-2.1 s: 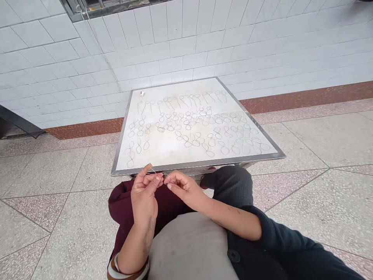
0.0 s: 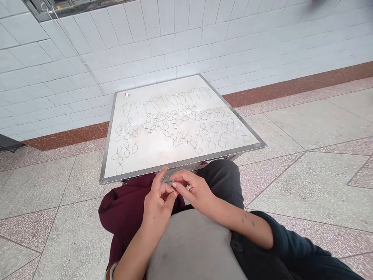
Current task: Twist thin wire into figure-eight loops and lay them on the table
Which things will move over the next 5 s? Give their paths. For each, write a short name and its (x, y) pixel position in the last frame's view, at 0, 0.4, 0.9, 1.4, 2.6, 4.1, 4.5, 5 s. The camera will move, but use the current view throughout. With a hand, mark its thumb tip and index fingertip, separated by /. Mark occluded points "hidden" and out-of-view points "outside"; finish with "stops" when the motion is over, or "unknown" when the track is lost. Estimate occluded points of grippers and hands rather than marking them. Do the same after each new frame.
thin metal wire: (174, 191) (176, 191) (175, 191) (174, 192) (174, 187) (155, 171) stops
left hand: (176, 192)/(165, 169) (176, 191)/(169, 172) (176, 193)/(165, 169) (177, 194)/(167, 171) (173, 190)/(160, 170) (154, 173)/(146, 157) (155, 168)/(147, 155) (155, 168)/(147, 157)
right hand: (175, 183)/(171, 181) (180, 183)/(169, 178) (174, 185)/(170, 186) (170, 186)/(167, 189) (171, 179)/(168, 175) (166, 180)/(166, 185) (163, 184)/(164, 186) (166, 183)/(168, 189)

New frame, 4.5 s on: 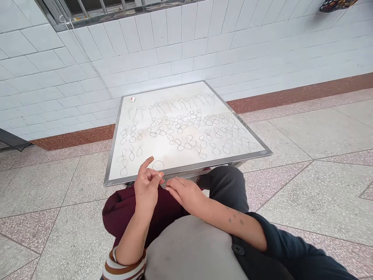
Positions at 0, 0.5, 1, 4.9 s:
right hand: (168, 189)/(168, 191) (171, 188)/(172, 194) (176, 188)/(175, 187) (151, 145)/(149, 150)

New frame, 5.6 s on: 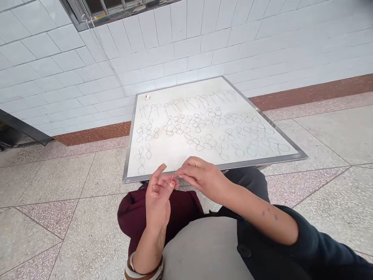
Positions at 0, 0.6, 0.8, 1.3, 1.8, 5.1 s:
thin metal wire: (175, 180) (187, 205) (190, 206) (189, 199) (189, 189) hidden
left hand: (172, 182)/(163, 166) (187, 193)/(180, 173) (192, 196)/(181, 174) (192, 192)/(178, 173) (186, 193)/(178, 178) (169, 173)/(163, 165)
right hand: (183, 176)/(176, 177) (203, 185)/(190, 190) (201, 188)/(188, 191) (201, 188)/(192, 191) (197, 187)/(191, 190) (206, 186)/(210, 190)

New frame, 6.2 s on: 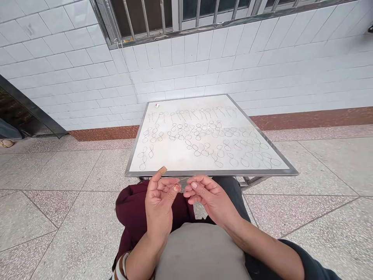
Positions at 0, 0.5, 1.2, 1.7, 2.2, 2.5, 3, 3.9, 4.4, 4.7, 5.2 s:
thin metal wire: (182, 183) (173, 179) (181, 187) (183, 186) (185, 201) (187, 201) (185, 205) (178, 176) (175, 178) (174, 176) (167, 176)
left hand: (176, 186)/(164, 169) (172, 185)/(161, 169) (182, 190)/(174, 174) (184, 189)/(177, 173) (181, 207)/(184, 183) (183, 207)/(186, 182) (184, 208)/(185, 180) (176, 185)/(171, 173) (174, 183)/(163, 168) (172, 183)/(164, 169) (165, 180)/(154, 167)
right hand: (193, 183)/(189, 183) (182, 197)/(178, 198) (182, 183)/(182, 181) (186, 179)/(185, 180) (202, 195)/(193, 199) (202, 196)/(195, 198) (196, 201)/(194, 211) (186, 188)/(183, 191) (183, 192)/(179, 195) (183, 192)/(178, 194) (179, 192)/(177, 197)

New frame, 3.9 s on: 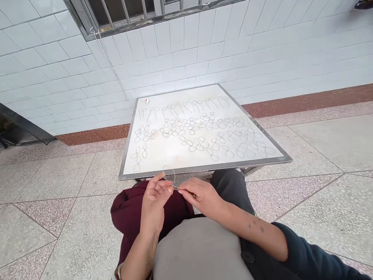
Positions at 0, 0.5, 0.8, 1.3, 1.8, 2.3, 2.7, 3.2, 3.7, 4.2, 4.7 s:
thin metal wire: (173, 179) (169, 181) (168, 179) (161, 180) (149, 192) (153, 183) (157, 182) (155, 184) (166, 191) (174, 202) (177, 205)
left hand: (171, 189)/(165, 176) (168, 188)/(156, 172) (167, 188)/(157, 173) (158, 186)/(147, 172) (142, 186)/(129, 172) (149, 180)/(140, 166) (153, 179)/(139, 169) (150, 178)/(139, 168) (165, 186)/(153, 169) (177, 193)/(168, 174) (182, 196)/(174, 176)
right hand: (182, 191)/(179, 194) (179, 195)/(176, 198) (179, 195)/(174, 198) (176, 196)/(173, 201) (170, 204)/(173, 214) (159, 195)/(159, 198) (161, 189)/(162, 192) (160, 193)/(160, 196) (173, 185)/(172, 180) (180, 186)/(171, 180) (184, 186)/(177, 183)

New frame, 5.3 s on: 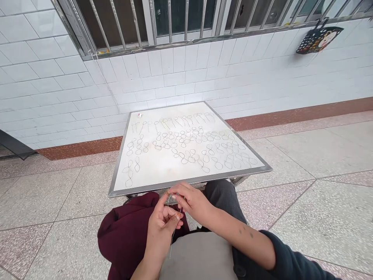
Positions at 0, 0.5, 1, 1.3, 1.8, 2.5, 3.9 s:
thin metal wire: (176, 215) (177, 210) (157, 202) (159, 201) (161, 197) (160, 151) (140, 128)
left hand: (180, 211)/(170, 192) (178, 211)/(173, 197) (153, 195)/(142, 185) (153, 192)/(143, 183) (161, 193)/(152, 181) (183, 211)/(184, 207) unknown
right hand: (175, 196)/(169, 196) (168, 201)/(168, 202) (166, 219)/(167, 215) (167, 216)/(166, 218) (169, 211)/(169, 215) (163, 155)/(164, 156) (140, 129)/(141, 130)

